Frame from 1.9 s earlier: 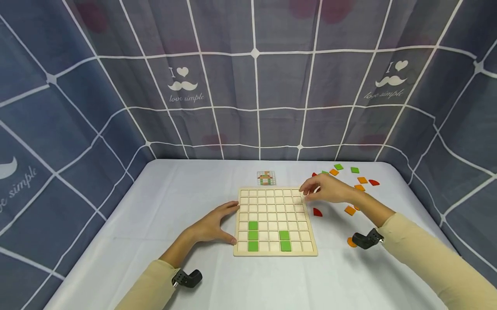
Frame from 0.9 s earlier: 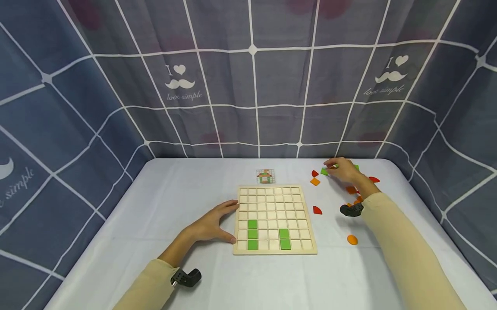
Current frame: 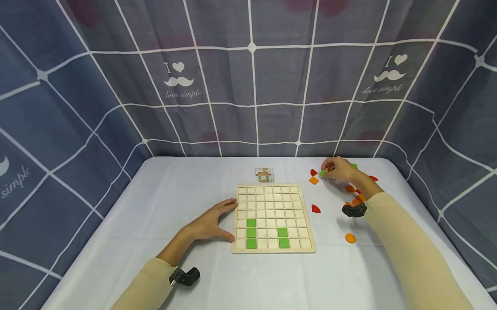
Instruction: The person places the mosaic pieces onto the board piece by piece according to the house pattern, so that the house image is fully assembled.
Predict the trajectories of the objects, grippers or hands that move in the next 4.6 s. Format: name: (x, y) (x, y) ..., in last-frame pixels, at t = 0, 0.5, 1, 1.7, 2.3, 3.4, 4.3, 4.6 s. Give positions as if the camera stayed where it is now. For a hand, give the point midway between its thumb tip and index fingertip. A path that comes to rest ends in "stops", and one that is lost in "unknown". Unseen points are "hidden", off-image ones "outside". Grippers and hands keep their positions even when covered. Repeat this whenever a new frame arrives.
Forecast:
green square tile: (322, 174) (313, 180) (296, 198) (281, 217) (281, 221) stops
right hand: (322, 174) (315, 181) (297, 198) (280, 218) (279, 224) (316, 207) (347, 211) (347, 211)

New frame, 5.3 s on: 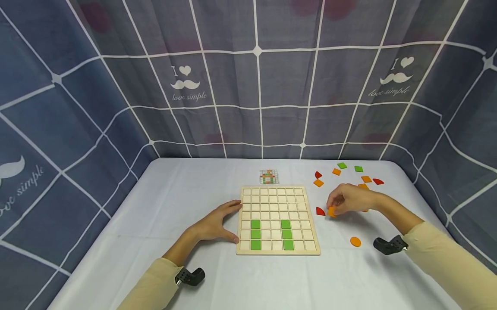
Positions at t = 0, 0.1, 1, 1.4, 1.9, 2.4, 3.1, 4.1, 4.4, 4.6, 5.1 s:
orange square tile: (332, 211) (326, 211) (292, 225) (277, 235) (266, 243) stops
orange square tile: (318, 183) (318, 183) (318, 183) (318, 183) (318, 183) (318, 183) (318, 183) (319, 184) (320, 184) (320, 186) (314, 194)
right hand: (332, 214) (327, 214) (291, 229) (275, 239) (262, 246) (263, 247) (290, 206) (318, 186) (318, 187) (319, 189) (313, 196)

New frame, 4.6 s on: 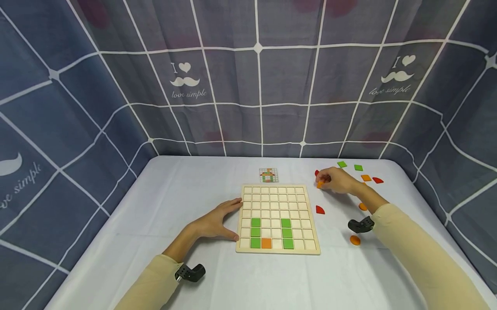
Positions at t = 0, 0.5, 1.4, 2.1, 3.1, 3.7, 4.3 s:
orange square tile: (320, 184) (314, 193) (293, 215) (279, 238) (277, 243) stops
right hand: (319, 187) (313, 194) (292, 218) (276, 240) (273, 246) (285, 223) (317, 191)

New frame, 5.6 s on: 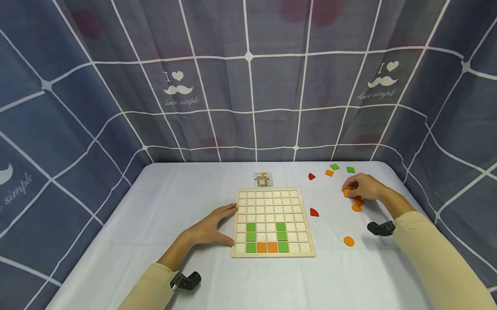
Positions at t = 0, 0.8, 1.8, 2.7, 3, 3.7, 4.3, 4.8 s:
orange square tile: (347, 193) (321, 195) (278, 205) (253, 217) stops
right hand: (346, 194) (321, 195) (277, 206) (251, 219) (249, 219) (247, 220) (254, 218) (276, 207)

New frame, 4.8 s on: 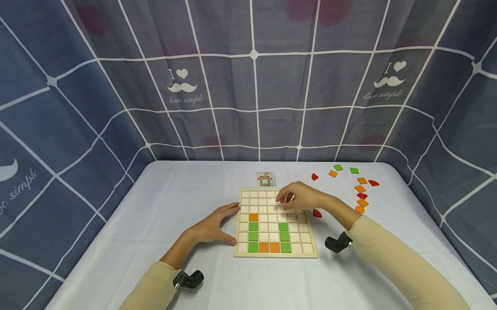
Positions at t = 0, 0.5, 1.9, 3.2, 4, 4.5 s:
orange square tile: (363, 203) hidden (362, 202) (313, 201) (275, 212) (264, 215)
right hand: (279, 207) (313, 198) (361, 206) (313, 203) (273, 214) (261, 216)

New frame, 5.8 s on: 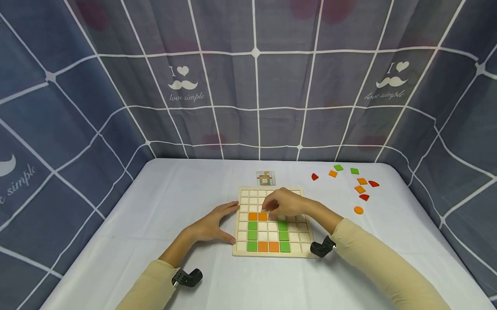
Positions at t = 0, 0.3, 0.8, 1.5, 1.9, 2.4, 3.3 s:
orange square tile: (332, 174) (332, 174) (332, 174) (332, 174) (332, 173) (335, 175) (322, 181)
right hand: (264, 216) (276, 203) (303, 179) (334, 170) (336, 174) (336, 176) (323, 181)

